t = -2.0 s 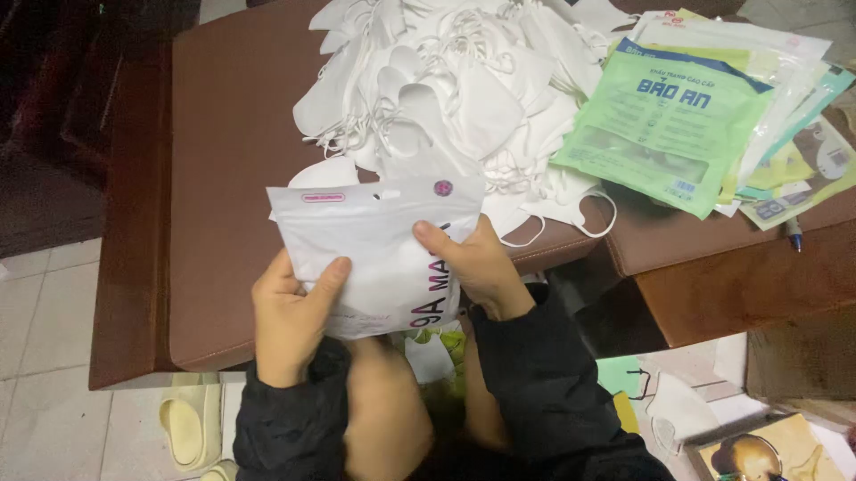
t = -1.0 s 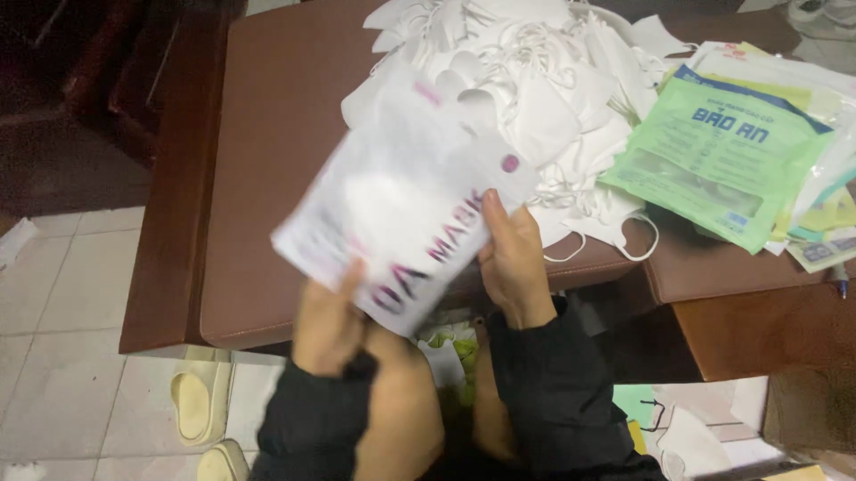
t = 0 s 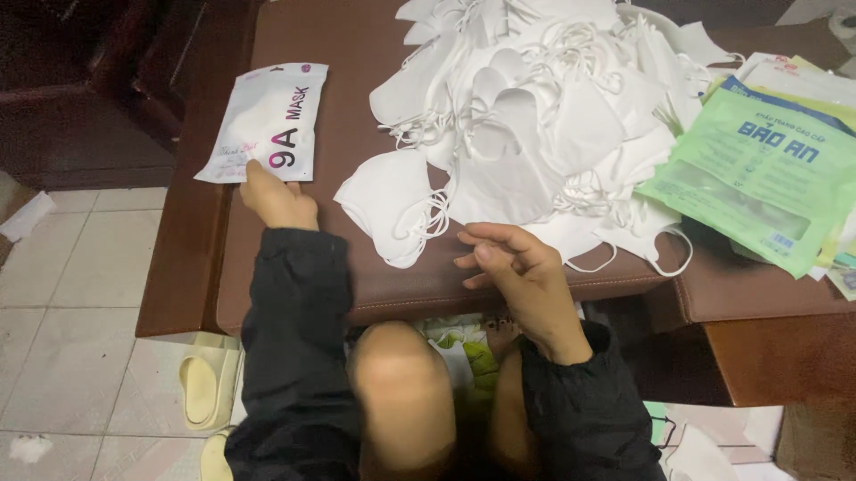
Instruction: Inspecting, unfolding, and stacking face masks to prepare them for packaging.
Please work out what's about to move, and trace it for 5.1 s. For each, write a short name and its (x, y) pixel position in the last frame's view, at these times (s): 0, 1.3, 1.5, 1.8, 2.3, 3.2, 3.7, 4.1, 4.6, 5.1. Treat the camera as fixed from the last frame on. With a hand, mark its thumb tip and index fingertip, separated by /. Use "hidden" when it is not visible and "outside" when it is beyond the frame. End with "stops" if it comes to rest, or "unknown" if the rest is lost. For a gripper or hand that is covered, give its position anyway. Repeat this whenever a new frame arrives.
thick bundle of white masks: (439, 16) (395, 5) outside (579, 35) (565, 37) stops
small stack of white masks: (389, 203) (389, 203) (389, 203) (389, 203) (389, 203) (406, 204) (470, 228) (471, 230) (463, 225) (366, 210)
left hand: (252, 161)/(252, 172) (376, 12)/(339, 31) outside (548, 33)/(501, 7) (375, 135)/(370, 126) (391, 197)/(372, 186) (455, 218)/(436, 190) (446, 204)/(421, 169) (427, 193)/(426, 183) (323, 204)/(325, 189)
right hand: (477, 250)/(470, 230) (499, 266)/(488, 240) (495, 268)/(483, 243) (497, 268)/(484, 246) (531, 238)/(527, 220) (460, 224)/(459, 211) (523, 200)/(526, 185) (492, 211)/(504, 182) (474, 184)/(490, 153) (470, 221)/(481, 176)

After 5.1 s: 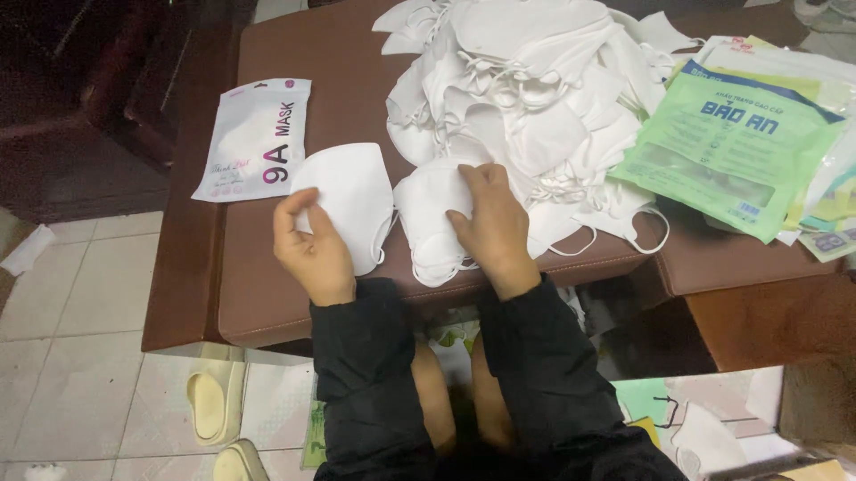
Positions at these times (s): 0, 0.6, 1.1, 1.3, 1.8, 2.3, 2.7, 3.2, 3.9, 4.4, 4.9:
small stack of white masks: (345, 200) (315, 201) (365, 209) (350, 201) (337, 204) (337, 203) (326, 200) (374, 217) (368, 211) (352, 205) (327, 201)
white folded face mask: (435, 207) (431, 186) (410, 209) hidden hidden hidden hidden hidden hidden hidden hidden
white folded face mask: hidden hidden hidden (437, 216) (437, 216) (436, 220) (434, 180) (410, 224) hidden hidden hidden
white folded face mask: hidden hidden hidden hidden hidden hidden hidden hidden (439, 232) (439, 232) (439, 205)
left hand: (312, 207)/(313, 193) (306, 208)/(308, 191) (369, 201)/(339, 169) (332, 206)/(319, 181) (321, 205)/(322, 186) (322, 206)/(323, 189) (318, 204)/(317, 190) (365, 196)/(366, 189) (333, 201)/(326, 178) (321, 206)/(323, 186) (305, 208)/(307, 187)
right hand: (455, 215)/(462, 171) (481, 169)/(483, 162) (453, 181)/(458, 175) (464, 193)/(473, 167) (473, 200)/(475, 189) (469, 202)/(473, 183) (488, 164)/(490, 158) (450, 188)/(452, 183) (466, 210)/(470, 185) (458, 219)/(466, 187) (471, 186)/(477, 179)

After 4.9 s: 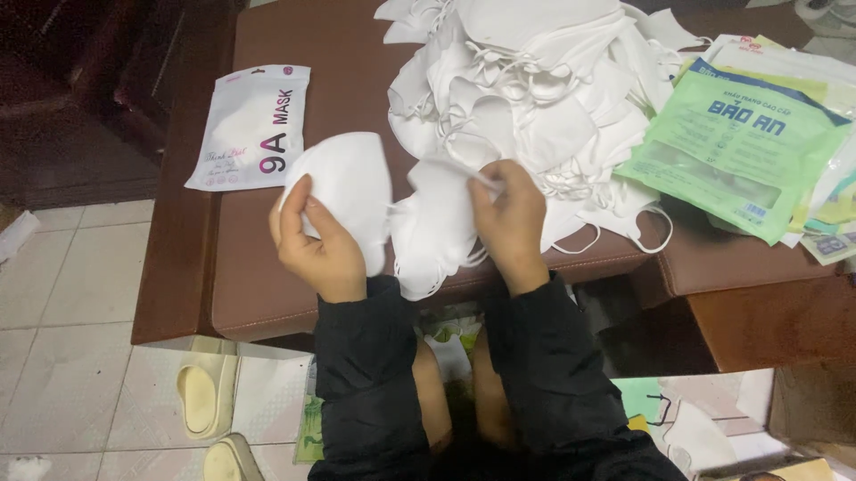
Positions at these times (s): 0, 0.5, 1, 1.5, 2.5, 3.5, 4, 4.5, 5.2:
small stack of white masks: (341, 195) (389, 213) (345, 197) (334, 194) (328, 185) (340, 191) (329, 190) (314, 188) (401, 223)
white folded face mask: (444, 200) (415, 224) hidden hidden hidden hidden hidden hidden hidden
white folded face mask: hidden hidden (428, 233) (429, 227) (443, 146) hidden hidden hidden hidden
white folded face mask: hidden hidden hidden hidden (427, 240) (427, 240) (427, 240) (413, 219) (424, 236)
left hand: (306, 201)/(308, 179) (366, 193)/(363, 178) (310, 199)/(306, 184) (305, 201)/(307, 185) (301, 202)/(301, 185) (308, 199)/(291, 180) (298, 205)/(297, 186) (289, 209)/(285, 189) (379, 195)/(391, 189)
right hand: (477, 182)/(483, 174) (457, 180)/(456, 175) (449, 229)/(457, 191) (455, 200)/(457, 194) (487, 170)/(489, 163) (432, 222)/(432, 193) (440, 229)/(451, 180) (436, 207)/(438, 195) (440, 210)/(447, 178)

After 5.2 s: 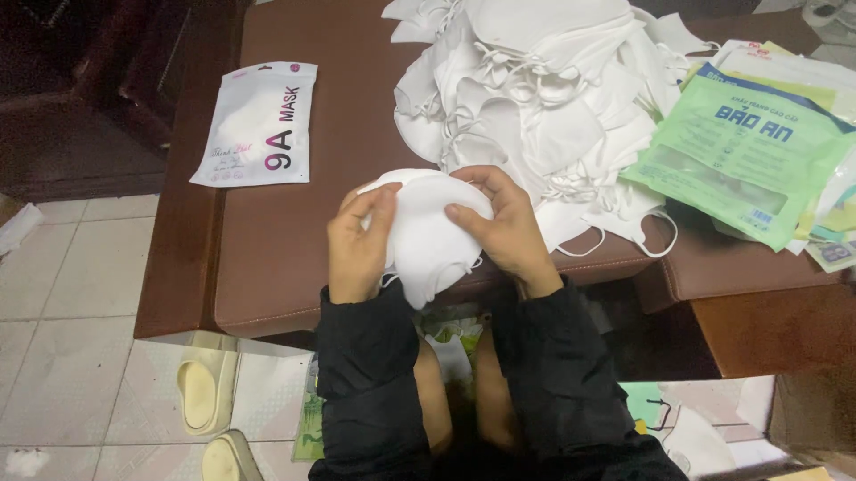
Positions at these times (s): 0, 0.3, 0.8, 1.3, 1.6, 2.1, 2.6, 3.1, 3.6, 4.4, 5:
small stack of white masks: (408, 220) (411, 215) (354, 192) (359, 189) (360, 190) (361, 189) (350, 185) (433, 216) (383, 193) (395, 191) (387, 190)
white folded face mask: hidden hidden (471, 196) (467, 194) (466, 196) (464, 192) (485, 174) (447, 230) hidden hidden hidden
white folded face mask: hidden hidden hidden hidden hidden hidden hidden hidden (486, 183) (445, 261) (436, 317)
left hand: (387, 192)/(398, 186) (375, 198)/(373, 185) (314, 205)/(302, 178) (320, 203)/(320, 181) (321, 201)/(319, 181) (321, 201)/(321, 180) (318, 202)/(318, 182) (401, 201)/(401, 190) (343, 195)/(331, 174) (360, 196)/(366, 181) (358, 197)/(362, 181)
right hand: (447, 208)/(455, 177) (453, 195)/(467, 168) (515, 230)/(491, 190) (516, 221)/(495, 198) (512, 220)/(494, 201) (504, 215)/(490, 202) (544, 184)/(537, 174) (491, 204)/(486, 193) (520, 211)/(556, 173) (479, 227)/(463, 218) (419, 261)/(395, 263)

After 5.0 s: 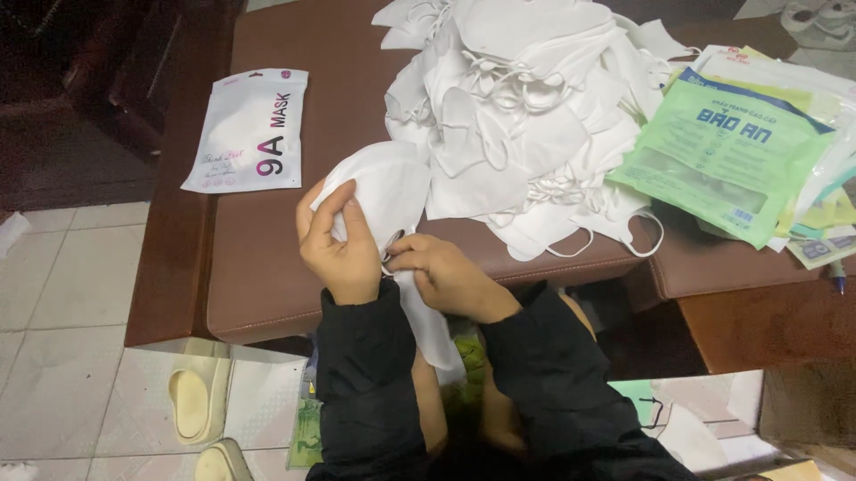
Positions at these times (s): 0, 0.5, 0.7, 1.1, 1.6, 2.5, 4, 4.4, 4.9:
small stack of white masks: (377, 195) (351, 186) (334, 187) (339, 186) (339, 188) (383, 200) (367, 197) stops
white folded face mask: (428, 321) (438, 250) (441, 278) (438, 283) (434, 288) (483, 186) hidden hidden hidden
white folded face mask: hidden hidden hidden hidden hidden hidden (464, 199) (456, 208) (452, 218)
left hand: (348, 202)/(352, 186) (313, 204)/(310, 191) (300, 209)/(299, 194) (306, 206)/(304, 192) (308, 206)/(308, 194) (344, 203)/(343, 187) (339, 204)/(328, 191) (340, 204)/(336, 196) (337, 206)/(337, 196)
right hand: (411, 265)/(386, 267) (475, 205)/(460, 181) (450, 226)/(458, 181) (430, 271)/(419, 223) (424, 266)/(422, 256) (518, 177)/(513, 176) (502, 206)/(520, 166) (487, 203)/(503, 166) (467, 235)/(482, 190)

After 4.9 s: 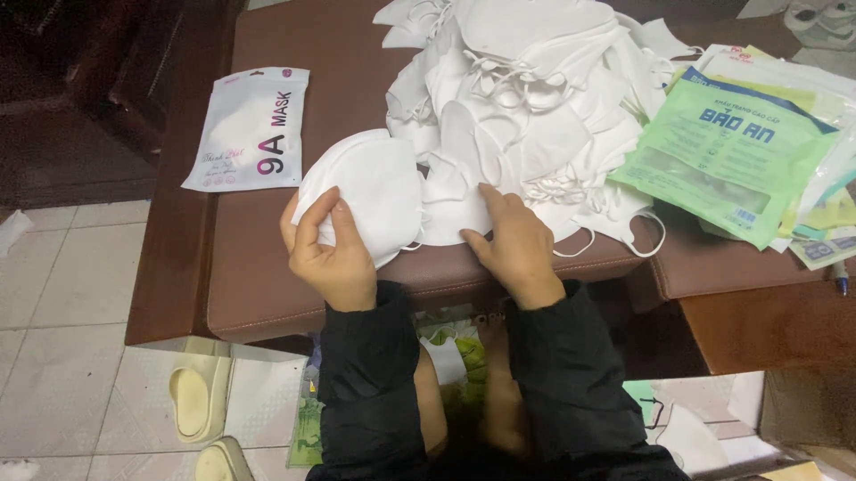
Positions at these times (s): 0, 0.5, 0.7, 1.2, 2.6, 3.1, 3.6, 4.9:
small stack of white masks: (361, 194) (361, 193) (361, 194) (358, 194) (345, 194) (416, 217) (355, 200) (350, 200)
white folded face mask: (452, 216) (448, 220) (446, 220) (441, 223) (467, 265) (429, 239) hidden hidden
white folded face mask: hidden hidden hidden hidden (462, 183) (462, 183) (462, 183) (449, 226)
left hand: (337, 204)/(337, 194) (338, 203)/(337, 193) (338, 204)/(337, 193) (336, 204)/(335, 193) (324, 209)/(326, 196) (390, 209)/(383, 193) (329, 209)/(323, 196) (324, 209)/(322, 197)
right hand: (467, 234)/(483, 189) (463, 241)/(474, 201) (461, 245)/(470, 207) (456, 251)/(459, 229) (475, 226)/(483, 209) (460, 202)/(474, 183) (489, 220)/(509, 177) (451, 276)/(448, 243)

